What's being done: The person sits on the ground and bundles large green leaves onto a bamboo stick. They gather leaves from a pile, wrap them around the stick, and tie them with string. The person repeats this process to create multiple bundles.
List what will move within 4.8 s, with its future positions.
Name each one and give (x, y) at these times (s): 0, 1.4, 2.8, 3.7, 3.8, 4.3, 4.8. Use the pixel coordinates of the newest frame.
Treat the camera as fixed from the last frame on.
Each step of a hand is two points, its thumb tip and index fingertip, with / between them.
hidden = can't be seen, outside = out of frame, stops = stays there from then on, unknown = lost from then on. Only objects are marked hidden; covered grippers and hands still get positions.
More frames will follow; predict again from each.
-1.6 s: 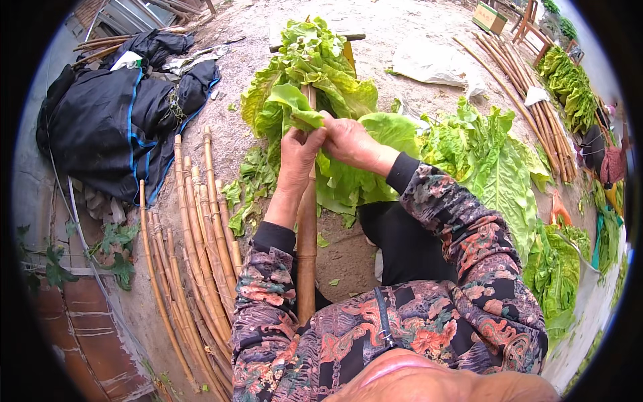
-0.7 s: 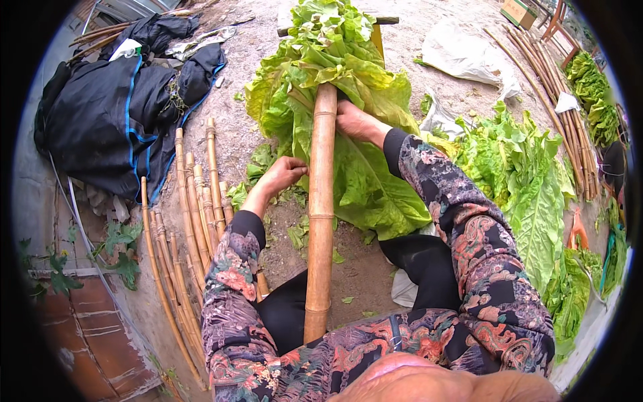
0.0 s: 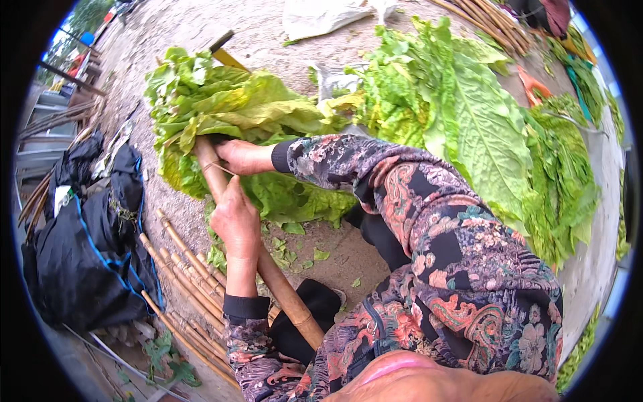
thin beige string: (223, 169) (231, 170) (230, 188) (213, 174) hidden hidden hidden
bunch of green leaves: (291, 193) (299, 207) (299, 207) (299, 207) hidden hidden hidden
bunch of crinkled green leaves: (464, 126) (497, 136) (382, 138) (279, 169) (289, 186) (289, 179) (289, 179)
bunch of broad pale green leaves: hidden (408, 107) (408, 107) (408, 107) (408, 107) (440, 106) (498, 144)
left hand: (239, 191)/(236, 180) (242, 187)/(241, 177) (250, 204)/(251, 204) (215, 185)/(224, 181) (235, 174)/(242, 170) (243, 165)/(250, 161) (237, 163)/(245, 162)
right hand: (218, 164)/(210, 155) (488, 41)/(483, 44) (325, 41)/(313, 35) (233, 164)/(237, 158) (244, 151)/(244, 162) (375, 101)/(375, 103) (504, 120)/(503, 109)

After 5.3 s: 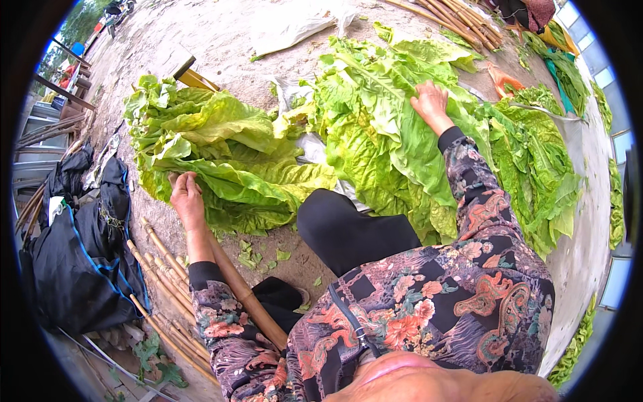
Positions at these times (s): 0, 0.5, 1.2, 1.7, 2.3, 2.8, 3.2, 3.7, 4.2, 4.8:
thin beige string: hidden hidden hidden hidden hidden (188, 171) (200, 171) (204, 170) (204, 168) (194, 163)
bunch of broad pale green leaves: (422, 136) (425, 106) (309, 141) (265, 187) (256, 188) (260, 202) stops
bunch of long green leaves: hidden hidden hidden (388, 122) (388, 122) (388, 122) (431, 117) (456, 112) (431, 116) (378, 104)
left hand: (190, 175)/(194, 174) (191, 174)/(196, 171) (187, 195)/(192, 191) (168, 207)/(174, 205) (159, 176)/(159, 172) (214, 186)/(216, 177) (223, 180)/(225, 176) (223, 180)/(224, 174) (223, 178)/(224, 173) (222, 178)/(215, 162)
right hand: (416, 98)/(418, 90) (371, 79)/(373, 70) (240, 213)/(240, 200) (200, 186)/(205, 181) (191, 181)/(192, 182) (194, 189)/(190, 186) (357, 75)/(364, 64) (422, 37)/(434, 45) (417, 78)/(425, 72) (317, 78)/(325, 67)

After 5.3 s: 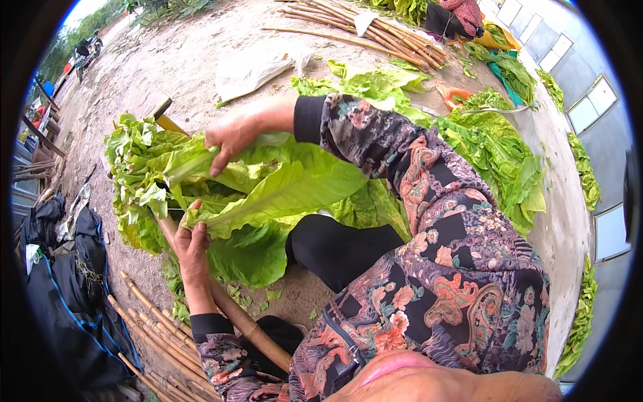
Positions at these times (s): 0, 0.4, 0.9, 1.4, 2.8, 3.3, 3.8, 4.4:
thin beige string: (177, 210) (168, 232) (179, 233) hidden hidden hidden hidden (161, 263)
bunch of long green leaves: (281, 181) (268, 225) (261, 203) (230, 242) (223, 190) stops
bunch of yellow-green leaves: hidden hidden hidden hidden (419, 152) (423, 133) (380, 142) (275, 222)
left hand: (202, 223)/(194, 202) (201, 241)/(197, 232) (199, 243)/(197, 241) (157, 240)/(162, 242) (190, 219)/(194, 219) (191, 219)/(195, 219) (198, 230)/(190, 224) (172, 275)/(174, 269)
right hand: (218, 181)/(226, 160) (220, 237)/(235, 243) (188, 198)/(180, 191) (175, 220)/(180, 206) (400, 98)/(400, 95) (371, 112)/(373, 107) (352, 108)/(346, 94) (253, 246)/(245, 239)

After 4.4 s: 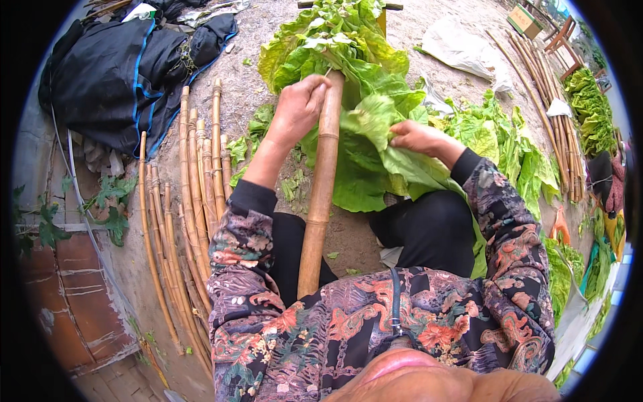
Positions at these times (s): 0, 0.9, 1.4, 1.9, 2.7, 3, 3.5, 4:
thin beige string: (328, 73) (358, 78) (374, 72) stops
bunch of yellow-green leaves: (397, 151) (361, 159) (374, 146) stops
bunch of large green leaves: hidden hidden (520, 198) (520, 205) (520, 199) (519, 201) (533, 218) (499, 234)
left hand: (327, 90)/(330, 89) (365, 94)/(365, 90) (381, 93)/(385, 91) (380, 92)/(383, 89) stops
right hand: (390, 143)/(385, 134) (342, 67)/(331, 58) (524, 145)/(524, 147) (525, 165)/(534, 164) (524, 170)/(528, 170) (531, 175)/(531, 176) (565, 179)/(563, 191) (524, 197)/(525, 199)

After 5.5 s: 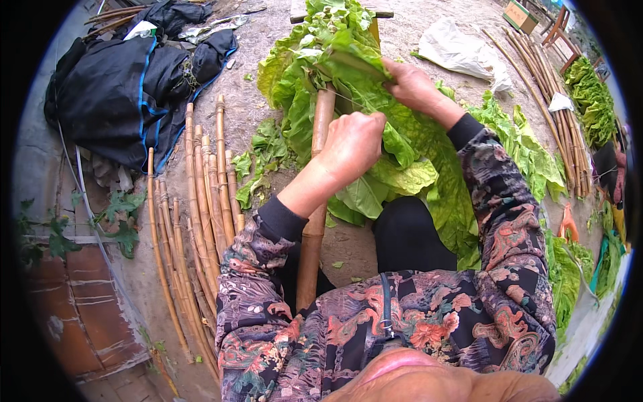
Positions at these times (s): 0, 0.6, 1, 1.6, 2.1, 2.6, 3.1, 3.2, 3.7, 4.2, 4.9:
thin beige string: (352, 103) hidden hidden (271, 319) (290, 316) (328, 301) (319, 309) (319, 306) (323, 309) (314, 315) (307, 327)
bunch of large green leaves: (417, 136) (360, 121) (356, 155) (372, 209) stops
left hand: (373, 121)/(370, 119) (300, 118)/(302, 121) (291, 117)/(293, 120) (272, 336)/(275, 315) (249, 361)/(249, 354) (323, 311)/(320, 308) (320, 316)/(312, 297) (319, 310)/(311, 294) (324, 313)/(318, 302) (303, 319)/(304, 313) (301, 337)/(304, 329)
right hand: (387, 84)/(375, 70) (350, 122)/(360, 100) (333, 129)/(335, 128) (270, 284)/(259, 284) (322, 294)/(306, 293) (334, 293)/(314, 291) (327, 311)/(323, 305) (328, 310)/(326, 305) (336, 306)/(326, 296) (329, 302)/(327, 295) (309, 301)/(302, 301)

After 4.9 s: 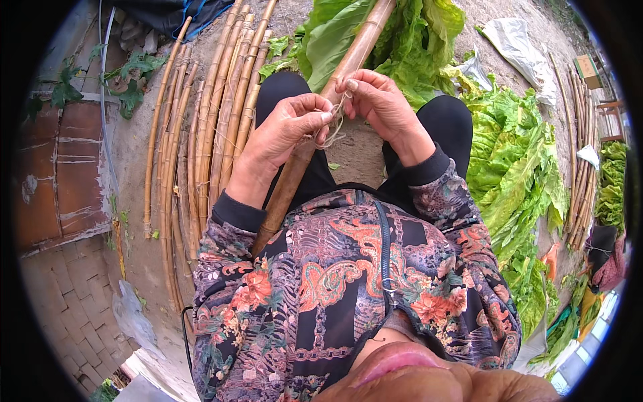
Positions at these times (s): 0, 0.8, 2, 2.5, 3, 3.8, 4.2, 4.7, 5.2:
thin beige string: (336, 113) (284, 167) (297, 134) (312, 126) (319, 122) (322, 121) (318, 118) (312, 119) (324, 117)
left hand: (328, 116)/(330, 115) (175, 223)/(175, 220) (292, 118)/(303, 116) (303, 133)/(301, 108) (290, 136)/(293, 118) (313, 129)/(315, 122) (305, 121)/(308, 116) (306, 121)/(307, 111) (312, 127)/(314, 117)
right hand: (355, 77)/(344, 82) (463, 58)/(446, 53) (308, 134)/(300, 118) (338, 116)/(341, 101) (334, 123)/(332, 119) (337, 120)/(336, 120) (325, 131)/(331, 112) (320, 131)/(325, 118) (337, 106)/(333, 111)

